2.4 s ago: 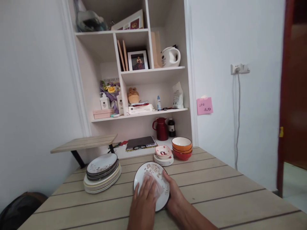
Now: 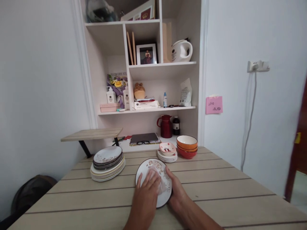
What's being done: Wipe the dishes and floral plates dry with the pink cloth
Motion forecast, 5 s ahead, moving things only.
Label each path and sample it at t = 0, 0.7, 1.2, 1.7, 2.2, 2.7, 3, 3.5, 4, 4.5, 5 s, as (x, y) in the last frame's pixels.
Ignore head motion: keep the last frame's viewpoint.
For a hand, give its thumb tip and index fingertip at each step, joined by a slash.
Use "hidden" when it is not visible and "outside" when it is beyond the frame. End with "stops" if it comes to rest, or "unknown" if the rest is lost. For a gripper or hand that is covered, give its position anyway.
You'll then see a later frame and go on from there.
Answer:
white floral plate with dark rim: (154, 183) (155, 182) (155, 181) (159, 176) (154, 180) (154, 182) (150, 187) (161, 173) (153, 183) (156, 179) (158, 177)
pink cloth: (156, 181) (157, 180) (147, 173) (159, 182) (149, 174) (163, 184) (158, 178) (155, 179) (148, 175) (160, 183) (152, 179)
left hand: (154, 190)/(163, 178) (156, 194)/(166, 180) (147, 182)/(149, 169) (159, 195)/(167, 181) (148, 182)/(152, 168) (161, 196)/(170, 183) (158, 188)/(164, 174) (151, 188)/(158, 174) (149, 183)/(152, 168) (161, 196)/(168, 180) (153, 189)/(157, 174)
right hand: (164, 166)/(153, 169) (165, 165)/(154, 170) (165, 165)/(154, 168) (169, 162)/(158, 165) (165, 165)/(154, 167) (166, 165)/(154, 172) (160, 168)/(150, 173) (171, 161)/(160, 161) (163, 167)/(153, 169) (167, 165)/(155, 168) (169, 164)/(158, 164)

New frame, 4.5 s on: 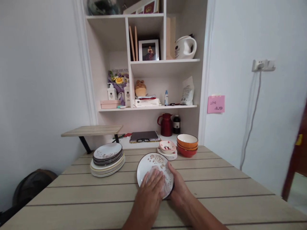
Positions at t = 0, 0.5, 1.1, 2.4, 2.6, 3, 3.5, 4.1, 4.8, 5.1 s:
white floral plate with dark rim: (155, 176) (157, 174) (153, 178) (148, 186) (157, 174) (154, 178) (160, 172) (155, 177) (156, 177) (157, 173)
pink cloth: (159, 180) (152, 176) (148, 173) (146, 169) (148, 172) (161, 178) (157, 176) (148, 171) (148, 171) (165, 181)
left hand: (160, 193)/(167, 178) (152, 186)/(157, 171) (150, 182)/(152, 167) (144, 177)/(149, 168) (146, 181)/(153, 173) (156, 186)/(165, 178) (153, 186)/(159, 178) (144, 181)/(150, 171) (146, 180)/(151, 171) (160, 192)/(168, 181)
right hand: (166, 163)/(155, 166) (168, 161)/(158, 161) (164, 163)/(153, 165) (159, 167)/(149, 170) (167, 161)/(157, 162) (164, 162)/(155, 167) (170, 160)/(160, 161) (165, 162)/(155, 163) (166, 162)/(156, 163) (168, 161)/(158, 166)

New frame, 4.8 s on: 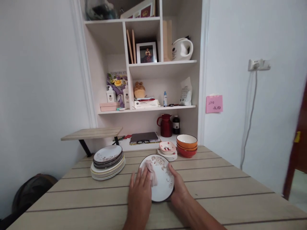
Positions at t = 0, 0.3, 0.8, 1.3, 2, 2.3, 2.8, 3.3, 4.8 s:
white floral plate with dark rim: (156, 178) (157, 175) (156, 178) (154, 181) (159, 174) (153, 182) (158, 174) (155, 180) (151, 186)
pink cloth: (149, 173) (166, 182) (148, 173) (163, 181) (160, 179) (147, 171) (164, 180) (146, 171) (152, 170)
left hand: (146, 182)/(152, 173) (161, 194)/(169, 183) (144, 182)/(150, 171) (162, 192)/(167, 179) (160, 191)/(166, 177) (146, 181)/(150, 168) (161, 191)/(168, 179) (144, 180)/(148, 169) (149, 180)/(154, 167)
right hand: (166, 163)/(157, 165) (168, 162)/(158, 167) (166, 164)/(156, 165) (164, 166)/(155, 170) (169, 162)/(160, 164) (162, 166)/(153, 167) (169, 162)/(160, 166) (164, 165)/(155, 167) (161, 168)/(151, 169)

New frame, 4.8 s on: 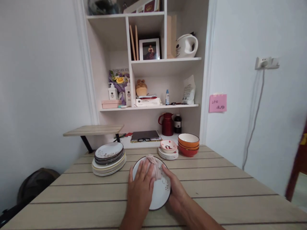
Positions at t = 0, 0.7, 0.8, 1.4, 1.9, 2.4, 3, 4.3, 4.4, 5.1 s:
white floral plate with dark rim: (151, 183) (155, 179) (151, 183) (160, 171) (156, 177) (156, 176) (160, 173) (157, 177) stops
pink cloth: (153, 167) (161, 175) (156, 171) (159, 174) (149, 168) (163, 177) (153, 172) (164, 179) (162, 180) (161, 178)
left hand: (149, 177)/(155, 164) (158, 184)/(165, 171) (155, 181)/(161, 168) (158, 187)/(165, 173) (145, 179)/(150, 165) (159, 188)/(168, 174) (150, 185)/(155, 169) (159, 189)/(167, 176) (158, 187)/(165, 173) (156, 187)/(165, 173)
right hand: (162, 165)/(152, 166) (165, 163)/(155, 165) (162, 165)/(152, 166) (170, 159)/(160, 160) (166, 163)/(156, 164) (167, 162)/(158, 166) (170, 160)/(161, 161) (166, 164)/(158, 167) stops

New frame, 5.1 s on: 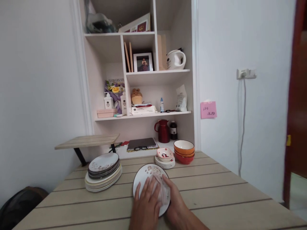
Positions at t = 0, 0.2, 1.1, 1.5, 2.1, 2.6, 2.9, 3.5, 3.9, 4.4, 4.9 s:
white floral plate with dark rim: (152, 190) (147, 197) (148, 196) (149, 195) (150, 195) (149, 195) (151, 192) (149, 193) stops
pink cloth: (158, 190) (153, 185) (146, 183) (151, 191) (148, 187) (157, 192) (159, 191) (156, 190) (156, 190) (155, 190) (154, 188)
left hand: (154, 200)/(162, 185) (147, 195)/(156, 180) (143, 193)/(148, 178) (151, 203)/(154, 188) (147, 201)/(150, 180) (158, 204)/(164, 186) (161, 206)/(167, 186) (155, 206)/(162, 186) (157, 206)/(161, 187) (160, 207)/(163, 186) (157, 201)/(161, 182)

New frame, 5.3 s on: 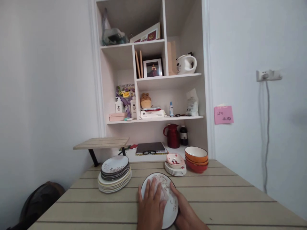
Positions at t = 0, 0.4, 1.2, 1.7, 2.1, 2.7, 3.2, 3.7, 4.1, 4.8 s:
pink cloth: (157, 192) (157, 194) (158, 195) (157, 198) (156, 198) (159, 197) (162, 194) (170, 200) (156, 192) (155, 196)
left hand: (159, 201)/(163, 184) (156, 201)/(161, 186) (165, 207)/(163, 190) (161, 206)/(162, 189) (160, 208)/(161, 190) (162, 211)/(165, 191) (164, 207)/(168, 183) (164, 212)/(174, 199) (153, 202)/(161, 188) (149, 217)/(156, 193)

